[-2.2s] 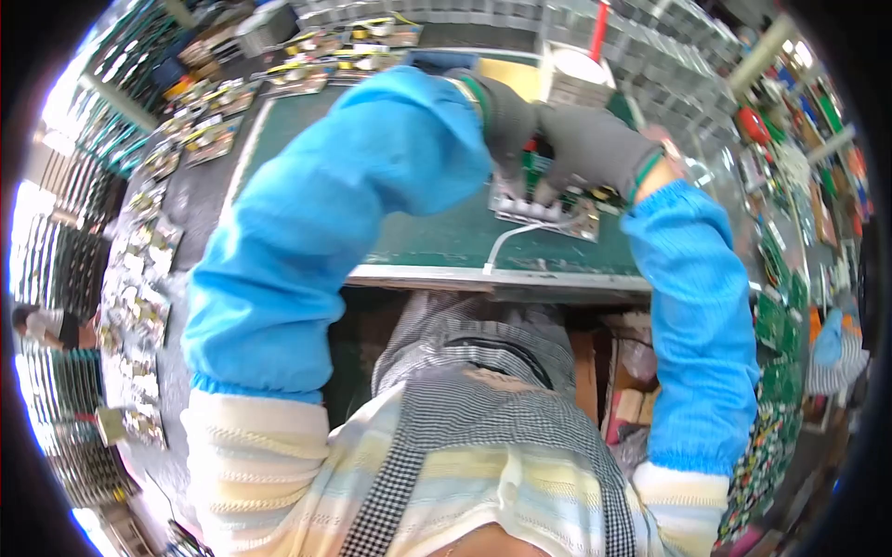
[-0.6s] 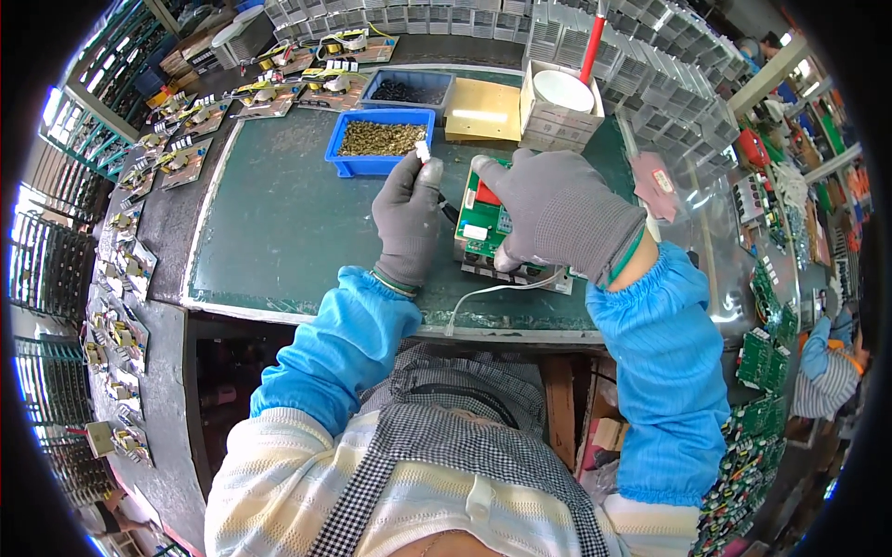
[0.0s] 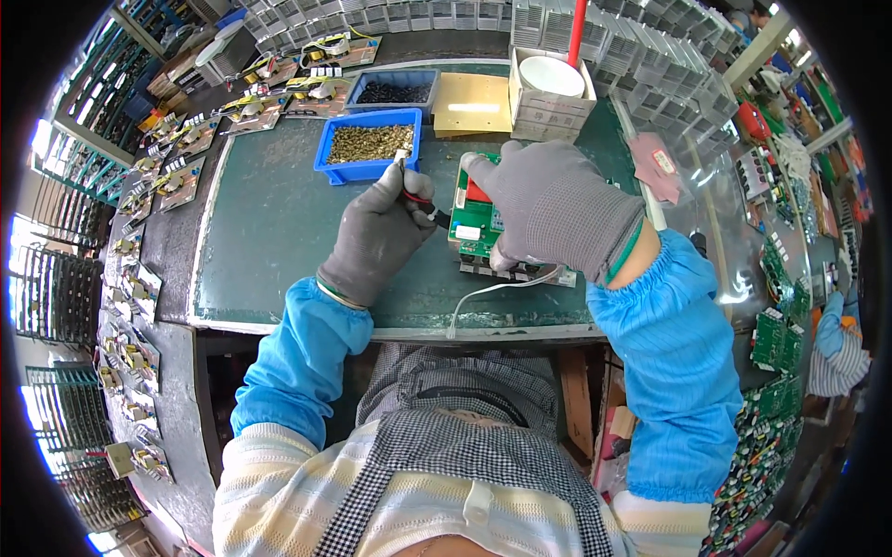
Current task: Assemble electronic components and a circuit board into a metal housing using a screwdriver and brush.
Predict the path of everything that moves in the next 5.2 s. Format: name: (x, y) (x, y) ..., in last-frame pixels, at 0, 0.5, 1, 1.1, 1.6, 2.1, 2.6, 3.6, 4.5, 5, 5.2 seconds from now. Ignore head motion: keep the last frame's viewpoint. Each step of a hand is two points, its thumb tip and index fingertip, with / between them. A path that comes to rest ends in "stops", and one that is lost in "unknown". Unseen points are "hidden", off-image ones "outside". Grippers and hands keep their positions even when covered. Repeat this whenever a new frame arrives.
left hand: (389, 165)/(412, 180) (422, 177)/(435, 186) (394, 166)/(417, 170) (407, 169)/(421, 173) (448, 193)/(441, 204) (452, 178)/(443, 199) (467, 181)/(430, 192) (441, 210)/(436, 193) (446, 218)/(433, 199) (437, 223)/(436, 205) (434, 234)/(442, 214)
right hand: (510, 255)/(485, 162) (503, 262)/(490, 165) (494, 253)/(486, 162) (493, 250)/(488, 165) (492, 257)/(492, 169) (494, 256)/(495, 174) (495, 259)/(498, 182) (494, 262)/(501, 192) (502, 265)/(499, 182) (513, 265)/(503, 167) (513, 271)/(502, 174)

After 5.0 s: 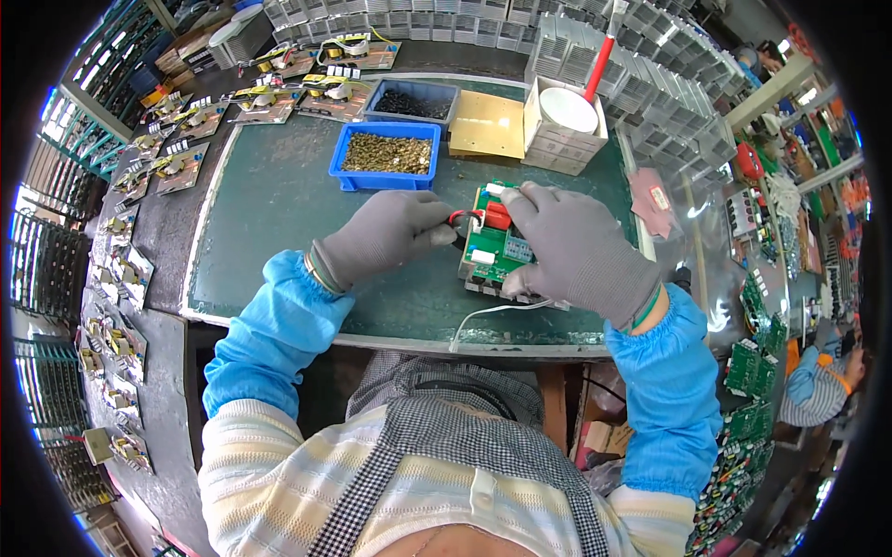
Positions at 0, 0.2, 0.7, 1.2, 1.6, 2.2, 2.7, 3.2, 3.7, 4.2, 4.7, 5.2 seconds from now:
green circuit board assembly with red capacitors and heat sinks: (519, 248) (521, 247) (522, 243) (542, 252) stops
orange and black electric screwdriver: (682, 280) (682, 280) (682, 280) (682, 280) (669, 357) (679, 340) (673, 329) stops
green circuit board assembly with heat sinks: (750, 216) (750, 216) (750, 216) (750, 216) (750, 216) (750, 216) (750, 216) (750, 216) (750, 216) (753, 232) (766, 242) (766, 242)
left hand: (447, 243)/(448, 226) (442, 253)/(451, 234) (442, 249)/(458, 205) (394, 168)/(383, 153) (384, 142)/(386, 142) (402, 135)/(403, 126) (375, 139)/(378, 121) (361, 132)/(362, 116) (350, 227)/(348, 214) (355, 219)/(347, 212) (364, 216)/(350, 210) (352, 218)/(348, 204)
right hand: (517, 290)/(517, 198) (516, 296)/(515, 205) (511, 286)/(512, 215) (693, 321)/(694, 286) (664, 338)/(659, 326) (684, 325)/(684, 306) (703, 324)/(707, 311) (697, 294)/(709, 284) (709, 241)/(731, 246) (730, 248)/(738, 250) (734, 260)/(734, 260) (756, 331)/(759, 335)

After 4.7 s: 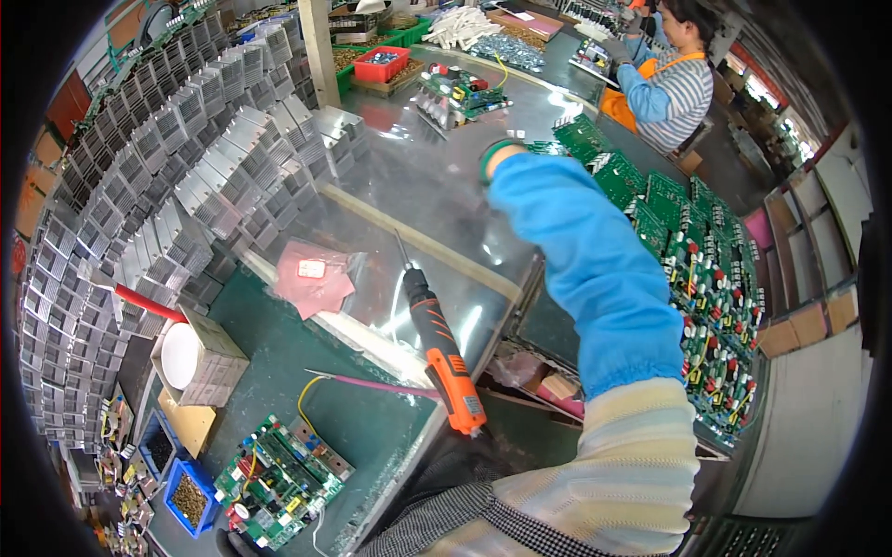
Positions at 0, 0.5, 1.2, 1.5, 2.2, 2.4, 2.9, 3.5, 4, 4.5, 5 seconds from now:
green circuit board assembly with red capacitors and heat sinks: (279, 483) (279, 483) (279, 483) (279, 483) (279, 483) (281, 489) (279, 483) (439, 151) (424, 123) (464, 99) (476, 90)
green circuit board with white-topped transistors: (546, 149) (535, 155) (417, 189) (344, 225) stops
left hand: (231, 534)/(226, 529) (235, 524)/(224, 518) (238, 528)/(227, 521) (242, 536)/(229, 528) (293, 529)/(275, 516) (304, 532)/(285, 518) (290, 532)/(281, 521) (280, 486)/(271, 464) (280, 480)/(273, 464) (286, 478)/(274, 464) (288, 478)/(277, 462)
right hand: (455, 158)/(458, 155) (559, 152)/(567, 149) (453, 166)/(468, 167) (404, 177)/(412, 181) (381, 428)/(347, 391) (347, 469)/(317, 448) (316, 480)/(299, 468) (437, 206)/(435, 188) (437, 164)/(447, 149) (433, 134)/(464, 123) (438, 132)/(453, 115)

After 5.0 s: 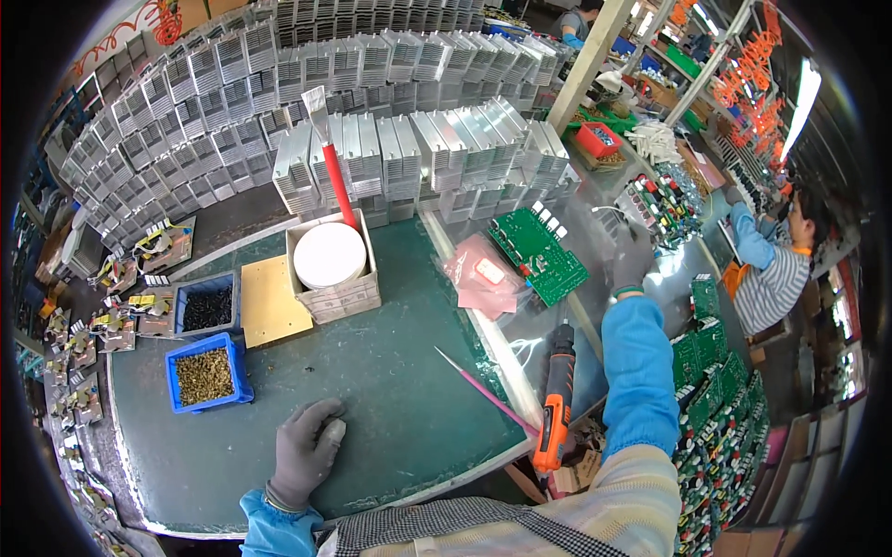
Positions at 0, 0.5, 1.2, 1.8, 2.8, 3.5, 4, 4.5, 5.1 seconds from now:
aluminium heat sink: hidden (552, 159) (333, 456) (346, 460) (338, 447) stops
aluminium heat sink: hidden (545, 144) (324, 431) (333, 435) (325, 406) stops
circuit board with yellow transformers and green underside: (164, 244) (164, 244) (164, 244) (164, 244) (164, 244) (164, 270) (180, 472) (231, 493) (218, 509)
left hand: (338, 427)/(336, 407) (342, 443)/(341, 423) (314, 465)/(277, 418) (344, 482)/(297, 426) (262, 449)/(239, 415) (145, 305)/(142, 292) (179, 484)/(159, 463) (218, 497)/(210, 485) (181, 496)/(181, 490)
right hand: (617, 228)/(631, 221) (556, 156)/(570, 152) (370, 452)/(344, 422) (392, 475)/(389, 413) (416, 439)/(418, 408) (447, 429)/(438, 406) (444, 446)/(435, 418) (278, 509)/(259, 486) (263, 548)/(239, 526)

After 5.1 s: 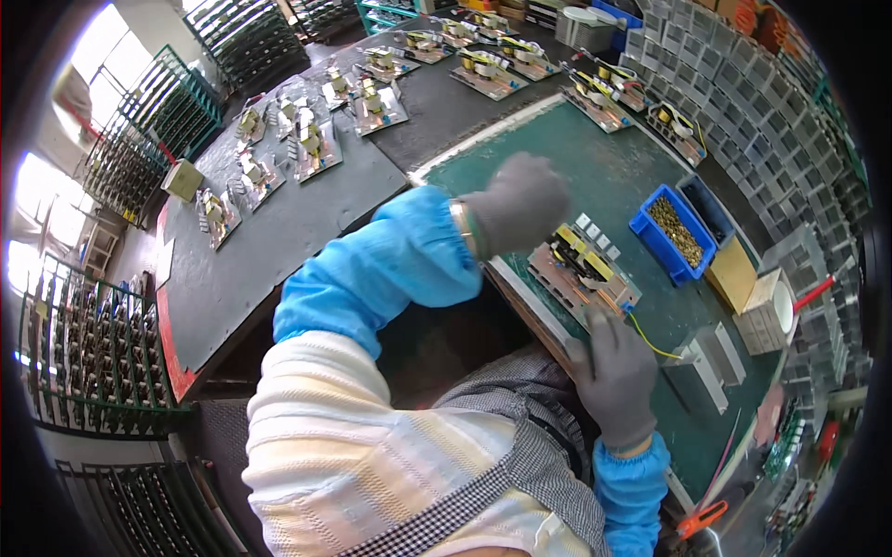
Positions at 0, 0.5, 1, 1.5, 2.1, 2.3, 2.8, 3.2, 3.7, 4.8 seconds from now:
circuit board with yellow transformers and green underside: (583, 274) (569, 285) (562, 262) (561, 254) (579, 265) (581, 264) (574, 266) (549, 231) (649, 316) (723, 368)
left hand: (528, 217)/(533, 216) (660, 236)/(684, 214) (552, 251)/(564, 241) (538, 259)/(549, 229) (543, 255)/(562, 234) (549, 257)/(574, 231) (554, 269)/(567, 239) (531, 237)/(545, 202) (635, 289)/(661, 245) (725, 313)/(702, 332)
right hand: (576, 339)/(596, 307) (586, 291)/(595, 266) (575, 261)/(593, 265) (568, 261)/(590, 258) (580, 268)/(603, 264) (579, 266)/(604, 262) (569, 269)/(599, 268) (588, 254)/(599, 233) (728, 358)/(740, 320) (754, 393)/(746, 387)

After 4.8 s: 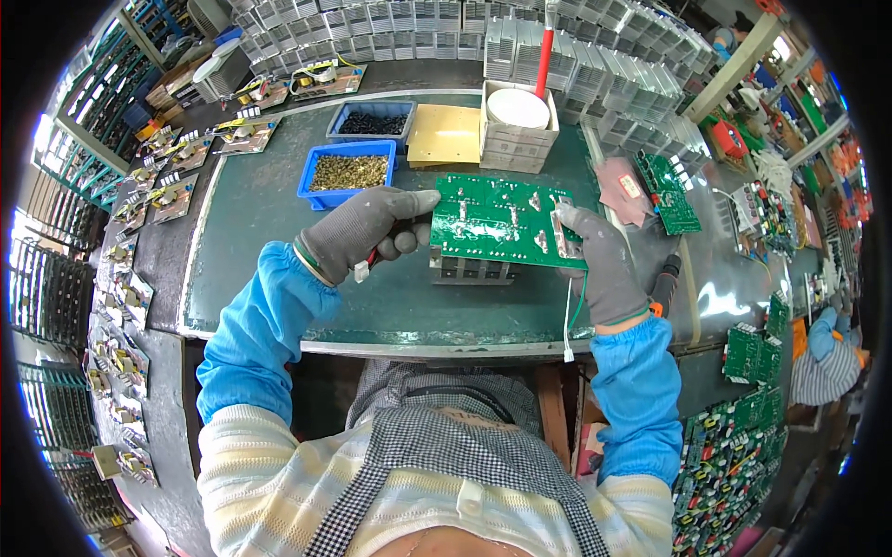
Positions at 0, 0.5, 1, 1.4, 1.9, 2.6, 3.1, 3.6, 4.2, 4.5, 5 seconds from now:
aluminium heat sink: (474, 270) (474, 270) (474, 270) (480, 287) (487, 295) (484, 295) (490, 294) (479, 289) stops
circuit board with yellow transformers and green underside: (506, 223) (505, 223) (502, 241) (501, 244) (500, 248) (501, 246) stops
orange and black electric screwdriver: (665, 285) (665, 285) (665, 285) (665, 285) (665, 285) (665, 285) (665, 285) (655, 324) (658, 324) (748, 340) (722, 279)
left hand: (433, 192)/(426, 231) (438, 206)/(428, 242) (413, 276)/(409, 238) (438, 293)/(440, 255) (440, 297)/(439, 266) (444, 298)/(442, 266) (445, 297)/(449, 259) (354, 190)/(351, 170) (381, 189)/(381, 175) (365, 154)/(367, 146) (370, 166)/(392, 158)
right hand: (565, 209)/(554, 209) (559, 206)/(551, 219) (571, 236)/(545, 230) (572, 241)/(544, 236) (569, 247)/(550, 238) (571, 245)/(546, 238) (582, 247)/(558, 242) (680, 314)/(681, 286) (666, 321)/(662, 302) (726, 312)/(759, 292) (759, 297)/(754, 221)

